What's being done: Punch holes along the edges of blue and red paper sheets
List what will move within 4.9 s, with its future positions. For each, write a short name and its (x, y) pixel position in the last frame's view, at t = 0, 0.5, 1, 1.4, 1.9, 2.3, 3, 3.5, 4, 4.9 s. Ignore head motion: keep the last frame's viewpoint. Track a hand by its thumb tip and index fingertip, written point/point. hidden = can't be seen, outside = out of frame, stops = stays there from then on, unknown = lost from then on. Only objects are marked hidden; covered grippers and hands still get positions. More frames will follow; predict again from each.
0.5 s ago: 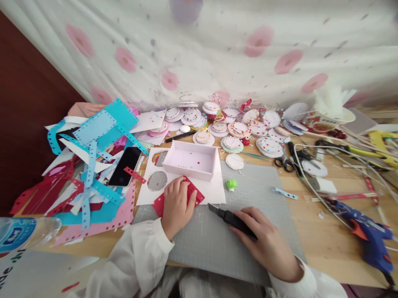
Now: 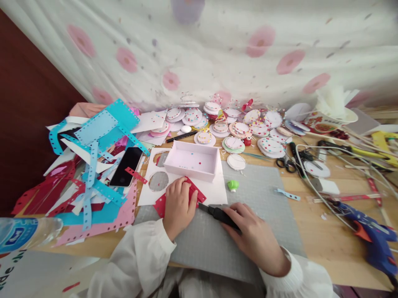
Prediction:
red paper sheet: (185, 197) (186, 198) (184, 198) (183, 198) (183, 198) (182, 198) (181, 199) (181, 199) (181, 204) (187, 219)
black utility knife: (225, 218) (228, 217) (228, 214) (229, 214) (223, 206) (213, 197) (208, 192) (210, 193) (271, 206) (288, 223)
left hand: (195, 191)/(193, 187) (200, 199)/(194, 189) (200, 199)/(194, 188) (201, 200)/(194, 188) (201, 200)/(194, 188) (200, 200)/(194, 187) (200, 200)/(192, 184) (199, 199)/(193, 186) (173, 183)/(175, 182) (95, 170)/(76, 161)
right hand: (226, 223)/(222, 213) (227, 221)/(225, 211) (227, 218)/(226, 208) (228, 217)/(226, 208) (220, 208)/(220, 200) (212, 200)/(213, 193) (208, 194)/(208, 189) (210, 197)/(211, 190) (266, 207)/(273, 199) (212, 213)/(209, 217)

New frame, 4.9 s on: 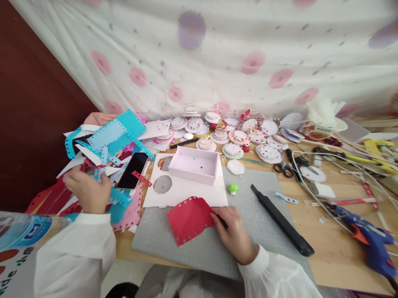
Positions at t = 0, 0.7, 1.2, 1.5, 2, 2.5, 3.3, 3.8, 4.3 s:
red paper sheet: (190, 219) (187, 237) (189, 236) (183, 219) (190, 214) (194, 212) stops
small green hole punch: (233, 189) (233, 189) (233, 189) (240, 190) (215, 181) (209, 185) (209, 181) stops
pale pink box tray: (194, 166) (209, 185) (209, 193) (221, 197) stops
left hand: (107, 172)/(92, 164) (192, 198)/(198, 194) (195, 217)/(195, 221) (186, 193)/(189, 197) (196, 186)/(191, 196) stops
right hand: (213, 214)/(211, 218) (214, 220)/(210, 226) (245, 208)/(238, 194) (237, 196)/(233, 184) (215, 188)/(210, 176) (209, 190)/(201, 179) (212, 180)/(209, 177) (208, 182)/(206, 178) (208, 183)/(206, 177)

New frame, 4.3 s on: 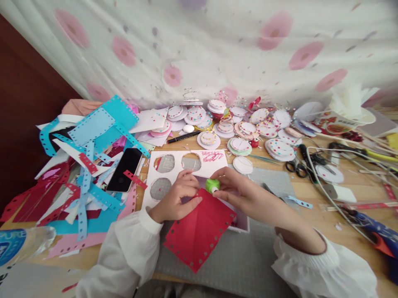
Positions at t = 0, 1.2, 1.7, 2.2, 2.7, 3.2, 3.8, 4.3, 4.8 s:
red paper sheet: (198, 229) (197, 233) (196, 234) (197, 234) (195, 236) (195, 233) (192, 238) (195, 229) (194, 228)
small green hole punch: (212, 185) (209, 193) (209, 195) (209, 194) (208, 196) (209, 193) (203, 195) (208, 190) (212, 193)
left hand: (203, 196)/(194, 207) (204, 198)/(202, 205) (204, 198)/(201, 206) (205, 199)/(199, 207) (204, 200)/(199, 207) (204, 205)/(202, 202) (211, 212)/(199, 201) (207, 202)/(204, 203) (205, 199)/(202, 206)
right hand: (216, 193)/(212, 184) (209, 204)/(201, 188) (205, 207)/(203, 197) (203, 206)/(202, 196) (203, 206)/(204, 199) (204, 201)/(202, 195) (208, 202)/(198, 195) (204, 198)/(201, 191) (208, 204)/(207, 195)

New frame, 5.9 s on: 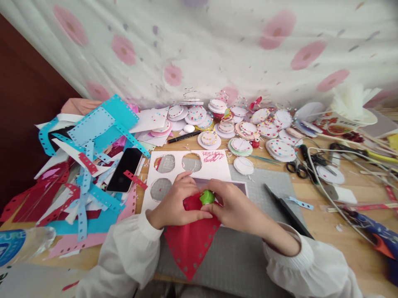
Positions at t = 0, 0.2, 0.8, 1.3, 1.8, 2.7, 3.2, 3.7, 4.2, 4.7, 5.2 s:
red paper sheet: (191, 236) (190, 236) (194, 233) (194, 231) (194, 231) (193, 233) (192, 234) (189, 232) (184, 229) (186, 225) (188, 222)
small green hole punch: (207, 198) (207, 197) (217, 197) (223, 195) (221, 196) (216, 201) (215, 200) (213, 200) (211, 200) (211, 199) (215, 195)
left hand: (212, 217)/(203, 203) (213, 217)/(204, 204) (206, 202)/(200, 206) (206, 201)/(198, 206) (205, 201)/(196, 205) (205, 201)/(203, 203) (205, 201)/(201, 204) (203, 203)/(201, 204) (220, 224)/(204, 203) unknown
right hand: (210, 206)/(201, 199) (211, 205)/(202, 201) (215, 210)/(214, 199) (220, 205)/(218, 197) (219, 206)/(222, 198) (215, 213)/(214, 206) (212, 212)/(215, 206) (209, 210)/(210, 205) (216, 210)/(208, 209) (217, 206)/(208, 206) (214, 208)/(213, 199)

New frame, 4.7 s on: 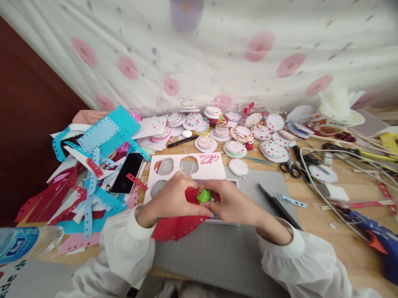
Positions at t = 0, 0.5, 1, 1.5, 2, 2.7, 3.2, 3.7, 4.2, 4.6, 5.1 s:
small green hole punch: (204, 196) (208, 193) (209, 195) (207, 195) (204, 194) (204, 192) (219, 196) (212, 182) (210, 189) (212, 187) (213, 194)
right hand: (209, 202)/(201, 203) (207, 205)/(206, 197) (204, 206)/(207, 201) (204, 203)/(206, 198) (207, 202)/(200, 195) (208, 198)/(204, 194) (219, 203)/(215, 198) (211, 189)/(209, 186) (209, 192)/(210, 193) (210, 192)/(210, 191) (210, 205)/(209, 196)

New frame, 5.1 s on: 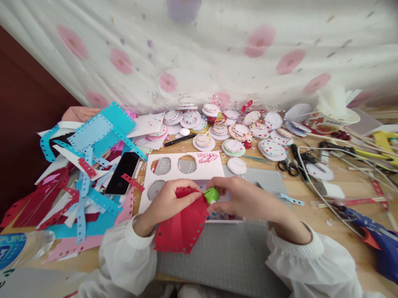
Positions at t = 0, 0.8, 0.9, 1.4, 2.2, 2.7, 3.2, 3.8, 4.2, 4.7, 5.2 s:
red paper sheet: (182, 223) (180, 225) (180, 225) (180, 225) (180, 226) (178, 225) (184, 224) (186, 235) (191, 236) (183, 247) (173, 240)
small green hole punch: (212, 195) (208, 199) (208, 199) (210, 199) (211, 203) (207, 201) (208, 198) (211, 200) (213, 201) (214, 195) (227, 192)
left hand: (199, 193)/(202, 194) (199, 195)/(202, 197) (198, 195)/(202, 196) (198, 195)/(202, 196) (198, 198)/(203, 200) (197, 196)/(201, 197) (196, 196)/(200, 190) (224, 221)/(217, 189) (222, 226)/(218, 185) (194, 216)/(198, 202) (161, 217)/(168, 209)
right hand: (210, 207)/(208, 197) (204, 212)/(202, 202) (203, 211)/(201, 202) (205, 213)/(203, 202) (205, 218)/(207, 208) (202, 215)/(205, 205) (207, 209)/(206, 201) (217, 208)/(211, 203) (215, 212)/(210, 205) (208, 199)/(215, 201) (228, 202)/(220, 192)

